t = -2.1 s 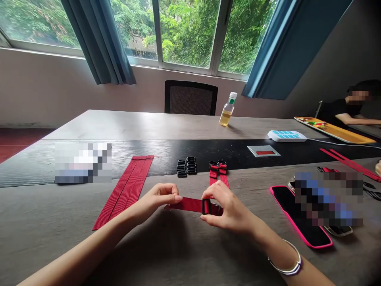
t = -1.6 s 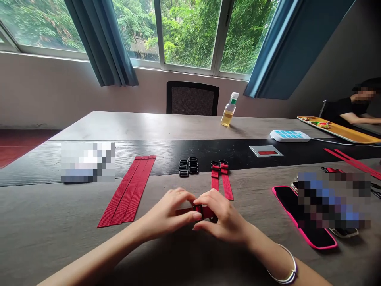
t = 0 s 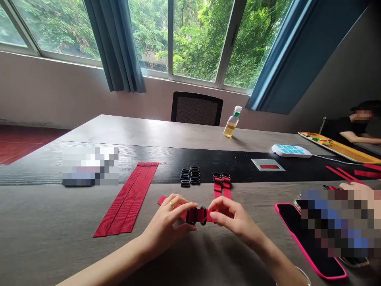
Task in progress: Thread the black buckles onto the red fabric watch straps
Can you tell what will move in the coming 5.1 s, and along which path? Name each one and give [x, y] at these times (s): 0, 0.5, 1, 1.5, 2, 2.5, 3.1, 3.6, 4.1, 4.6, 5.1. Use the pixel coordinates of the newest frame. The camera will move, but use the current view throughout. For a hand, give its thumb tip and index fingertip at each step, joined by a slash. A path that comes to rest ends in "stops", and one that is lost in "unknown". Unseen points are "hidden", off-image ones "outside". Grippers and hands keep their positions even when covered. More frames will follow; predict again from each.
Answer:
red fabric strap with black buckles: [192, 214] [188, 219] [191, 226] [188, 228] [189, 227] [190, 229] [188, 223] [194, 226] [188, 226] [186, 224] [187, 229]
left hand: [195, 223]/[198, 207] [200, 235]/[202, 214] [203, 242]/[206, 217] [201, 243]/[204, 218] [202, 241]/[204, 218] [202, 243]/[205, 221] [202, 237]/[199, 217] [201, 242]/[204, 220] [199, 241]/[196, 226] [203, 238]/[196, 221] [206, 245]/[196, 230]
right hand: [208, 218]/[210, 214] [208, 218]/[208, 218] [205, 218]/[209, 224] [202, 220]/[208, 222] [206, 217]/[207, 217] [205, 220]/[209, 229] [202, 218]/[201, 216] [202, 225]/[203, 228] [206, 226]/[207, 226] [199, 225]/[196, 218] [197, 227]/[193, 228]

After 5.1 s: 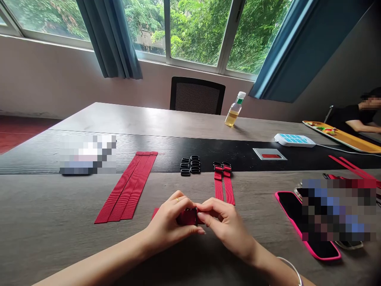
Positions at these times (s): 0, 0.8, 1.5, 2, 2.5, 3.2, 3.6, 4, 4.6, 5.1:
red fabric strap with black buckles: [187, 216] [189, 217] [188, 220] [188, 211] [187, 211] [200, 214] [197, 216] [194, 211] [195, 215] [188, 211]
left hand: [206, 231]/[196, 218] [204, 231]/[203, 210] [207, 243]/[203, 215] [201, 219]/[200, 204] [199, 223]/[191, 201] [198, 212]/[192, 222] [198, 210]/[190, 222] [193, 204]/[183, 212] [195, 203]/[191, 211] [200, 223]/[205, 200]
right hand: [197, 214]/[193, 215] [200, 211]/[203, 221] [195, 217]/[203, 221] [195, 219]/[197, 208] [197, 220]/[192, 202] [193, 224]/[194, 209] [192, 227]/[195, 209] [195, 224]/[198, 205] [201, 227]/[199, 212] [201, 216]/[202, 201]

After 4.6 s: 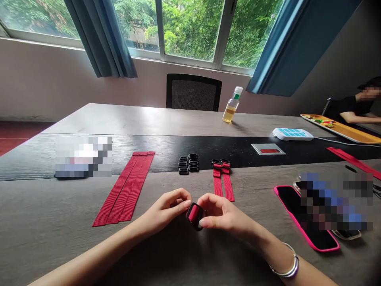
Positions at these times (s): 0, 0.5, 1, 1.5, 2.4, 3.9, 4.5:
red fabric strap with black buckles: [194, 214] [187, 209] [184, 209] [189, 216] [202, 221] [211, 179] [211, 179]
left hand: [194, 202]/[190, 210] [199, 221]/[204, 198] [199, 217]/[198, 200] [199, 222]/[199, 208] [203, 222]/[205, 200] [176, 186]/[179, 174] [185, 176]/[184, 164]
right hand: [200, 226]/[198, 210] [200, 214]/[201, 199] [203, 202]/[209, 196] [205, 200]/[213, 196] [216, 197]/[206, 200] [200, 189]/[194, 185] [192, 173]/[190, 165]

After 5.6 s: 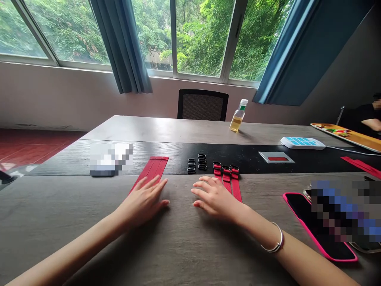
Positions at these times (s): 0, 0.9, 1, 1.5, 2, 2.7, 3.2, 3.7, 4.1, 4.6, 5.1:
red fabric strap: [158, 170] [180, 234] [189, 230] [217, 236] [197, 217] [193, 205] [203, 203] [204, 201] [234, 190] [235, 190] [208, 192]
black oval loop buckle: [202, 168] [202, 168] [202, 168] hidden hidden [183, 198] [190, 212] [211, 209] [227, 206] [226, 214] [195, 191]
left hand: [169, 199]/[169, 182] [173, 188]/[179, 192] [185, 177]/[189, 179] [209, 161]/[210, 155] [193, 193]/[197, 181] [182, 203]/[181, 200] [184, 203]/[183, 204] [191, 215]/[192, 213] [216, 208]/[216, 204] [223, 215]/[220, 212] [196, 195]/[198, 191]
right hand: [192, 204]/[191, 192] [159, 250]/[161, 241] [169, 250]/[172, 241] [192, 242]/[197, 236] [203, 217]/[206, 220] [196, 204]/[196, 209] [200, 200]/[198, 205] [202, 198]/[200, 203] [231, 177]/[228, 181] [233, 178]/[229, 182] [209, 192]/[206, 198]

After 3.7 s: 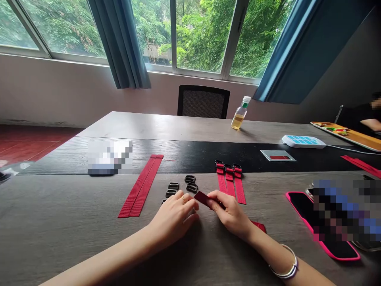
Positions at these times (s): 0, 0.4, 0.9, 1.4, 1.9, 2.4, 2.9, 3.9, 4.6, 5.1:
red fabric strap: [208, 202] [239, 190] [238, 190] [212, 193] [208, 201] [226, 216] [241, 211] [234, 207] [220, 204] [221, 212]
black oval loop buckle: [215, 209] [232, 206] [230, 214] [199, 193] [199, 195] hidden hidden hidden hidden hidden
black rectangular slider buckle: [174, 186] [174, 186] [174, 186] [174, 186] [174, 186] [174, 186] [174, 186] [183, 187] [203, 201] [209, 207]
left hand: [195, 216]/[195, 213] [220, 209]/[220, 205] [228, 216]/[224, 213] [202, 196]/[202, 192] [202, 194]/[202, 193] [203, 204]/[203, 209] [180, 178]/[174, 183] [185, 192]/[182, 183] [203, 209]/[201, 196] [207, 216]/[208, 202]
right hand: [207, 199]/[204, 204] [238, 177]/[234, 182] [239, 178]/[234, 183] [214, 193]/[210, 199] [209, 201]/[204, 207] [204, 213]/[197, 205] [212, 203]/[210, 210] [215, 200]/[214, 205] [216, 192]/[217, 195] [214, 200]/[211, 200]

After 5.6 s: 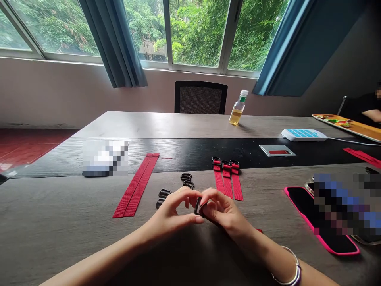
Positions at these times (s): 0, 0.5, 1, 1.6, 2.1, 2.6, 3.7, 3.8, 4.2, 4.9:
red fabric strap: [205, 210] [198, 211] [196, 209] [197, 206] [194, 213] [201, 194] [188, 209] [185, 207] [190, 203] [199, 205]
black oval loop buckle: hidden [183, 212] hidden hidden [178, 224] hidden [208, 198] [201, 198] [207, 203] [215, 202]
black rectangular slider buckle: [198, 206] [197, 207] [197, 204] [196, 198] [198, 204] [219, 190] [197, 205] [195, 201] [194, 203] [197, 205]
left hand: [205, 220]/[204, 201] [205, 218]/[201, 202] [205, 215]/[207, 200] [201, 206]/[203, 195] [198, 203]/[200, 192] [187, 195]/[183, 195] [202, 207]/[200, 214] [199, 202]/[199, 208] [201, 209]/[199, 201] [201, 216]/[196, 201]
right hand: [204, 207]/[203, 205] [201, 205]/[206, 205] [200, 212]/[207, 202] [202, 210]/[199, 197] [197, 217]/[197, 200] [213, 200]/[213, 186] [208, 206]/[203, 193] [208, 197]/[203, 190] [208, 201]/[206, 189] [218, 202]/[214, 195]

